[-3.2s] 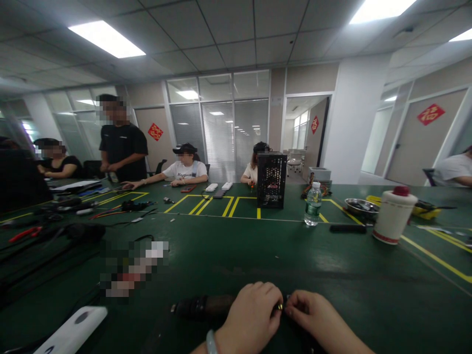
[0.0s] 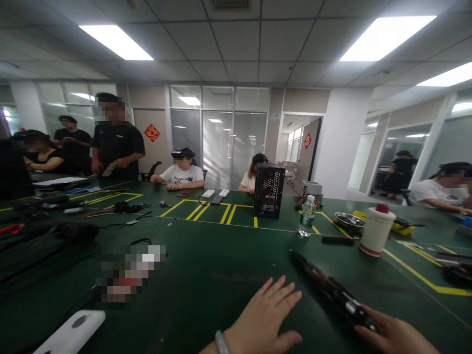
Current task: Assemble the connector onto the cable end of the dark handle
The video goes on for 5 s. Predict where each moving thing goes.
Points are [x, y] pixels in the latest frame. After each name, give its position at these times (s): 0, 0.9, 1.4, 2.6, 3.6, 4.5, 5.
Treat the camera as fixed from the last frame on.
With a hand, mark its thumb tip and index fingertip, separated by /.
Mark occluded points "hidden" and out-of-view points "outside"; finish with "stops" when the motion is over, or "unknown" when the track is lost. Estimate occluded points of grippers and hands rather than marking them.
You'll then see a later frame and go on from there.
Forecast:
dark cylindrical tool handle with cable: [333, 289] [234, 293] [233, 297] [231, 302] stops
left hand: [303, 345]/[303, 297] [281, 314]/[271, 293] [277, 310]/[277, 301] [276, 303]/[280, 306] [277, 305]/[282, 304] stops
right hand: [351, 326]/[340, 308] [297, 330]/[294, 318] [288, 303]/[292, 315] [289, 313]/[289, 311] [291, 315]/[288, 312] [287, 312]/[285, 310] [288, 310]/[286, 309]

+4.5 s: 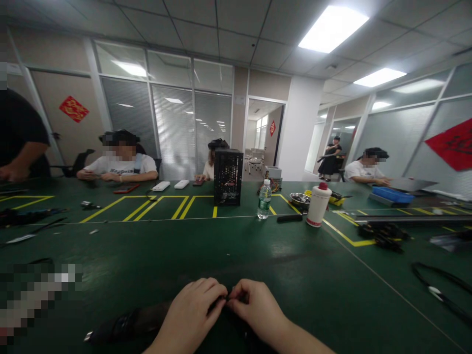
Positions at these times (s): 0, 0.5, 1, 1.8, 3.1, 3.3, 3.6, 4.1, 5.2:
left hand: [219, 300]/[226, 299] [221, 301]/[228, 299] [219, 302]/[225, 301] [220, 302]/[227, 296] [219, 297]/[227, 288] [218, 296]/[226, 292] [219, 294]/[225, 291] [218, 298]/[224, 295] [220, 296]/[225, 296]

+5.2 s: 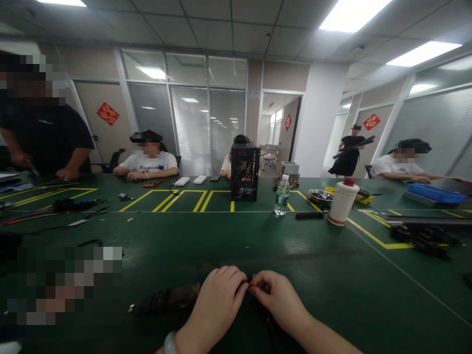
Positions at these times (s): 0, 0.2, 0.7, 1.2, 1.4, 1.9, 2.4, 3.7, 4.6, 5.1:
dark cylindrical tool handle with cable: [192, 295] [192, 295] [192, 294] [191, 294] [192, 294] [192, 294] [192, 298] [197, 283] stops
left hand: [243, 284]/[247, 285] [242, 285]/[249, 282] [240, 286]/[247, 275] [236, 288]/[243, 283] [237, 285]/[242, 283] [244, 286]/[247, 285] [244, 297]/[248, 284] [234, 292]/[242, 286] [240, 293]/[242, 290] [242, 292]/[242, 290]
right hand: [254, 289]/[251, 290] [254, 289]/[251, 290] [256, 289]/[253, 290] [255, 289]/[253, 290] [255, 289]/[252, 290] [255, 288]/[252, 289] [255, 293]/[253, 296] [265, 270]/[268, 276] [252, 292]/[250, 295] [250, 295]/[248, 295]

